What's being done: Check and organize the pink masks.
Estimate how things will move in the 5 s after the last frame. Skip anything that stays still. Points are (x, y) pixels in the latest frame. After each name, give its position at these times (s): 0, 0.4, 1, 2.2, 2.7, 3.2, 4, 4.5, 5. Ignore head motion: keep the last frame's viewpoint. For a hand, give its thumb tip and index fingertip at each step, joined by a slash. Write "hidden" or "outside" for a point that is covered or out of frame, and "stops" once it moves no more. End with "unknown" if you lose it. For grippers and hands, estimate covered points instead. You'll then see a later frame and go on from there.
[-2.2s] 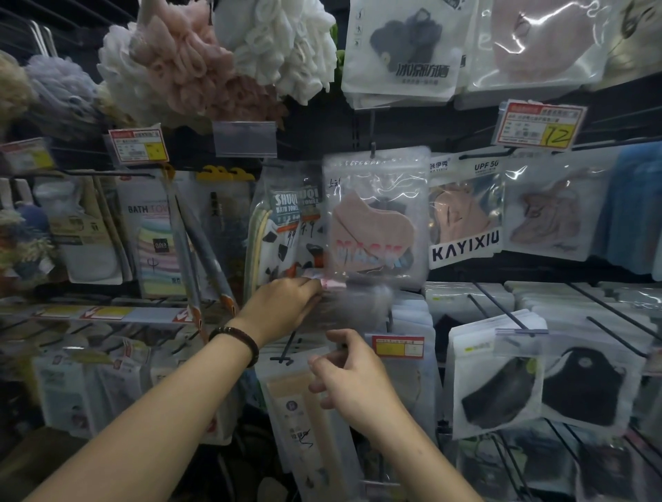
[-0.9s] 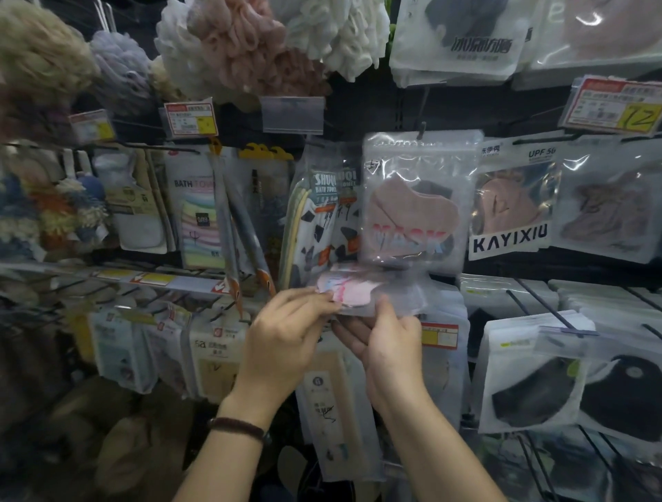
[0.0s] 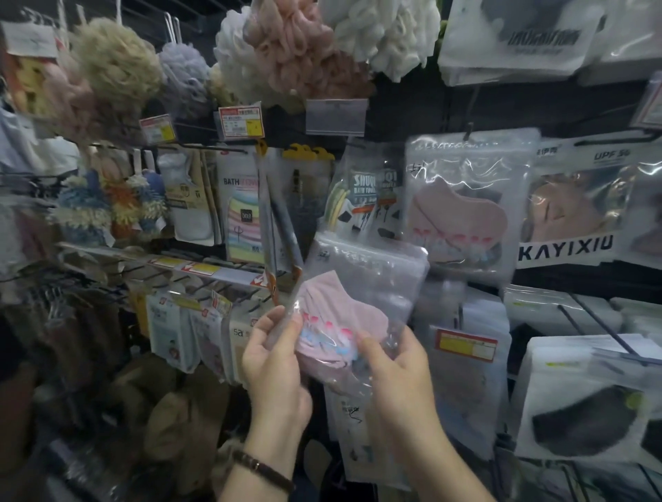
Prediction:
pink mask in clear zip bag: (352, 314) (349, 334) (410, 302) (429, 293) (443, 290) (455, 251) (456, 211) stops
left hand: (298, 320)/(286, 312) (324, 307)/(321, 305) (333, 282)/(337, 273) (352, 281)/(363, 294) (370, 219)/(377, 236) (436, 172)/(430, 188) (421, 136)/(428, 159) (416, 142)/(429, 170) (417, 136)/(419, 163)
right hand: (357, 337)/(358, 322) (384, 332)/(382, 325) (433, 315)/(441, 296) (454, 310)/(457, 297) (503, 252)/(515, 232) (492, 176)/(498, 196) (528, 126)/(520, 153) (528, 124)/(533, 154) (527, 125)/(536, 148)

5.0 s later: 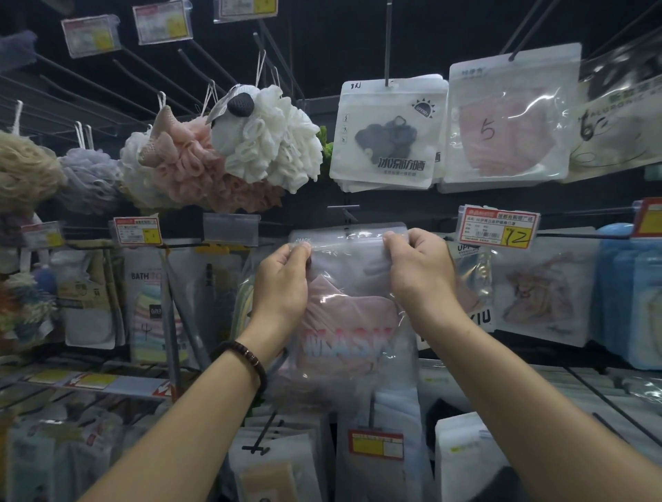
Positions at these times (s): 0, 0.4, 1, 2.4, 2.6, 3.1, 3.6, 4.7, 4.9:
pink mask in clear zip bag: hidden hidden hidden (325, 384) (326, 384) (330, 384) (314, 397) (257, 472) (275, 454)
left hand: (306, 244)/(309, 268) (309, 250)/(314, 268) (309, 248)/(306, 265) (305, 390)/(316, 370) (302, 389)/(316, 373) (298, 388)/(308, 369) (288, 423)/(288, 419) (202, 476)/(226, 481) (221, 480)/(246, 479)
right hand: (391, 236)/(399, 255) (391, 247)/(394, 257) (392, 249)/(404, 257) (283, 425)/(295, 407) (283, 423)/(303, 401) (286, 421)/(320, 397) (305, 396)/(297, 411) (303, 485)/(308, 476) (299, 484)/(319, 456)

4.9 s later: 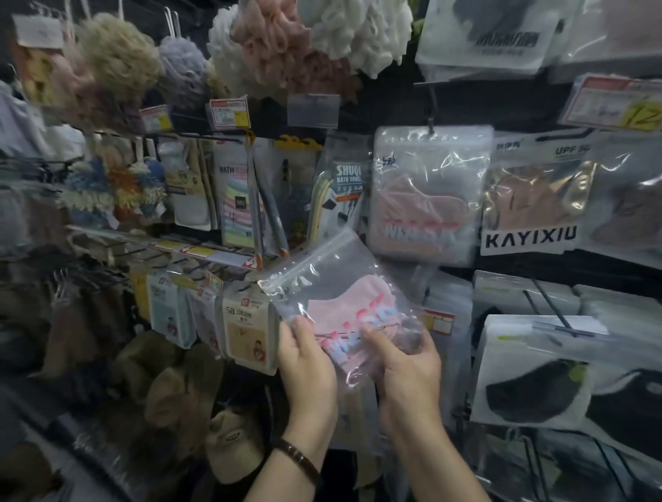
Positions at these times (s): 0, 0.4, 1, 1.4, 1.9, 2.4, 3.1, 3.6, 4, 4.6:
pink mask in clear zip bag: (341, 308) (361, 316) (372, 312) (376, 317) (370, 313) (380, 302) (409, 229) (427, 193) (426, 199) (426, 201)
left hand: (299, 318)/(318, 321) (296, 301)/(284, 284) (301, 299)/(317, 298) (305, 311)/(324, 315) (299, 293)/(314, 304) (347, 232)/(342, 243) (374, 150)/(376, 176) (391, 126)/(390, 147) (390, 133)/(390, 150) (385, 140)/(365, 147)
right hand: (360, 330)/(377, 317) (381, 325)/(390, 313) (383, 330)/(399, 306) (385, 330)/(400, 298) (382, 336)/(380, 315) (375, 229)/(378, 238) (444, 153)/(433, 166) (460, 120)/(456, 146) (457, 134)/(462, 147) (471, 146)/(504, 139)

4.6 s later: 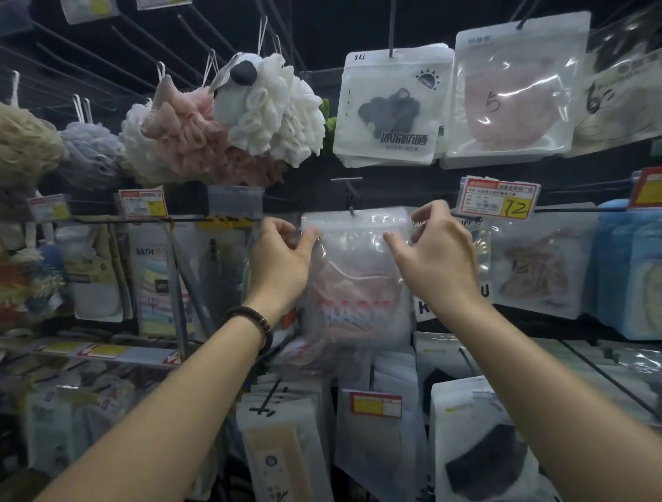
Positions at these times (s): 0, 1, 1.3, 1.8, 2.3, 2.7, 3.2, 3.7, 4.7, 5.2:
pink mask in clear zip bag: hidden (331, 363) (333, 364) (324, 366) (302, 389) (270, 467) (235, 424) (255, 430) (267, 426) (281, 414)
left hand: (311, 226)/(292, 232) (326, 375)/(324, 351) (317, 370)/(325, 359) (292, 380)/(301, 371) (277, 426)/(285, 419) (222, 424)/(216, 409) (207, 432)/(211, 431) (182, 420)/(161, 401) (197, 422)/(208, 420) (193, 417)/(212, 421)
right hand: (389, 230)/(416, 223) (301, 395)/(334, 382) (304, 394)/(338, 381) (298, 377)/(322, 366) (313, 396)/(290, 420) (315, 432)/(313, 452) (268, 458)/(274, 457) (292, 448)/(291, 437) (295, 439)/(303, 411) (302, 431)/(309, 406)

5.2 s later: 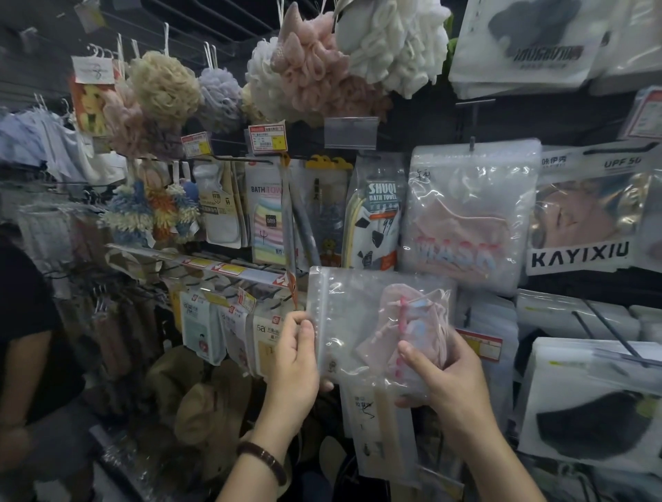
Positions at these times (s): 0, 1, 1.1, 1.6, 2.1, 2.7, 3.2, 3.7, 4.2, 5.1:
pink mask in clear zip bag: (381, 331) (383, 322) (382, 316) (435, 265) (471, 217) stops
left hand: (307, 320)/(322, 326) (309, 281)/(315, 296) (318, 262)/(323, 277) (400, 178)/(394, 189) (419, 151)/(423, 159) (418, 152)/(423, 164) (420, 155)/(425, 165) (422, 156)/(416, 168) (384, 253)/(381, 253) (406, 304)/(405, 299)
right hand: (400, 348)/(407, 329) (421, 321)/(430, 315) (430, 292)/(443, 279) (442, 183)/(442, 197) (508, 135)/(504, 152) (502, 145)/(500, 155) (495, 148)/(504, 162) (507, 153)/(544, 148) (464, 265)/(478, 266) (407, 335)/(413, 331)

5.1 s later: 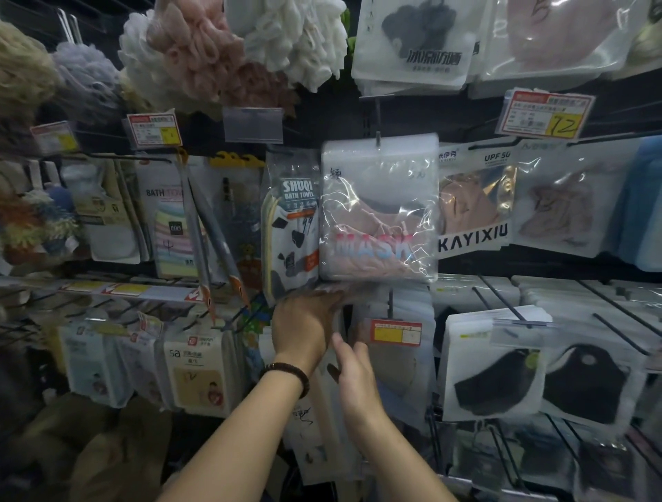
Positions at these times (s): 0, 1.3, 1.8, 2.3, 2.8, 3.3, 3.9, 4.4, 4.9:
pink mask in clear zip bag: (339, 295) (277, 424) (259, 372) (300, 367) (295, 362) (294, 363) (292, 362) (315, 334) (350, 304)
left hand: (333, 302)/(331, 297) (239, 386)/(240, 378) (220, 387)/(224, 386) (218, 362)/(236, 361) (216, 369)/(234, 371) (215, 367)/(233, 380) (212, 355)/(222, 387) (266, 272)/(258, 299) (312, 238)/(294, 262)
right hand: (335, 334)/(342, 329) (310, 370)/(310, 381) (287, 384)/(294, 381) (313, 374)/(319, 362) (315, 371)/(317, 371) (315, 376)/(319, 364) (319, 371)/(322, 362) (300, 254)/(308, 224) (344, 238)/(334, 218)

